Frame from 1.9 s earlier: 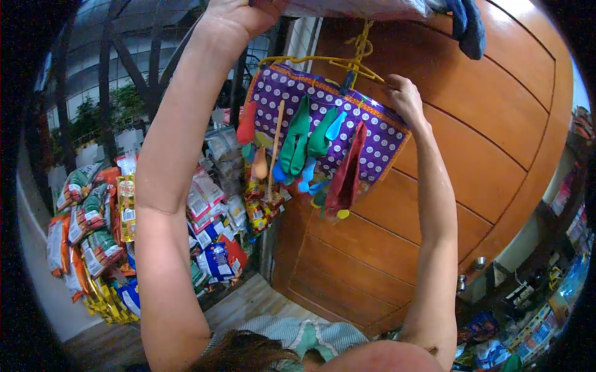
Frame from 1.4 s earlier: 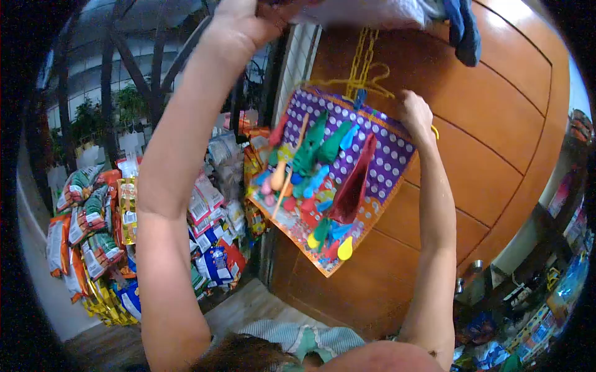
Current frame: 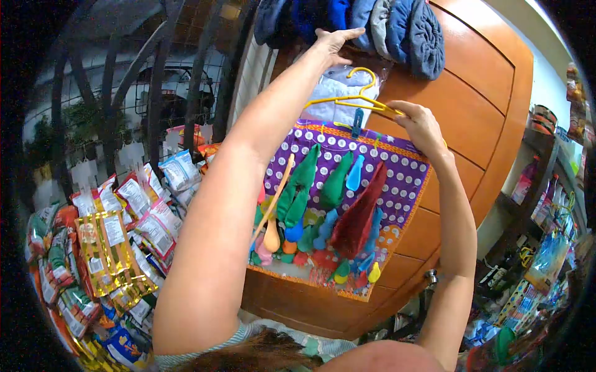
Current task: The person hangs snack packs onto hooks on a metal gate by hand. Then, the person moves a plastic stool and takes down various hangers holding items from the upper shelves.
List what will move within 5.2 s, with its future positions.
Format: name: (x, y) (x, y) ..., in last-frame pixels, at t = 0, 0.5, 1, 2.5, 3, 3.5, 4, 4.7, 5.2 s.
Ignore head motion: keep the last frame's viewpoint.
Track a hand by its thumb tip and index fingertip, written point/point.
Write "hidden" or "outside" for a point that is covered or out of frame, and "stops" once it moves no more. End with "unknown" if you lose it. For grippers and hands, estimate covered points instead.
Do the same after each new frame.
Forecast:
purple balloon display card on yellow hanger: (333, 200) (318, 160) (307, 131) (307, 144) (364, 125) stops

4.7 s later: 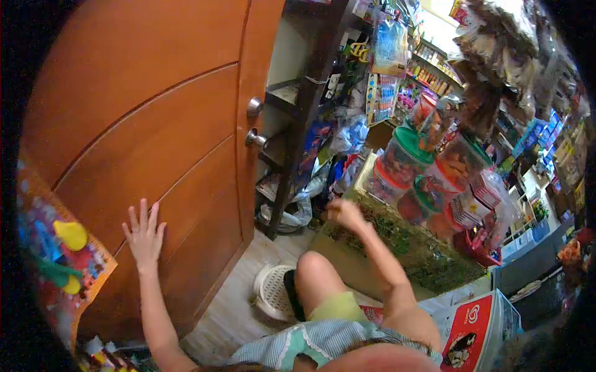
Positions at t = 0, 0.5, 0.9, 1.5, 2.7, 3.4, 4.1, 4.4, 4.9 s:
yellow hangers with colorful packaged goods: (389, 51) (389, 51) (387, 49) (387, 49) (380, 46) (396, 55) (374, 69) (378, 75) (393, 92)
left hand: (160, 224)/(154, 202) (156, 239)/(149, 214) (165, 222)/(150, 182) (186, 238)/(181, 235) (239, 171)/(233, 159) (324, 85)/(319, 73) (347, 55)/(342, 31) (355, 69)/(349, 47) (372, 112)/(377, 94)
right hand: (334, 211)/(332, 204) outside outside outside outside outside outside outside outside

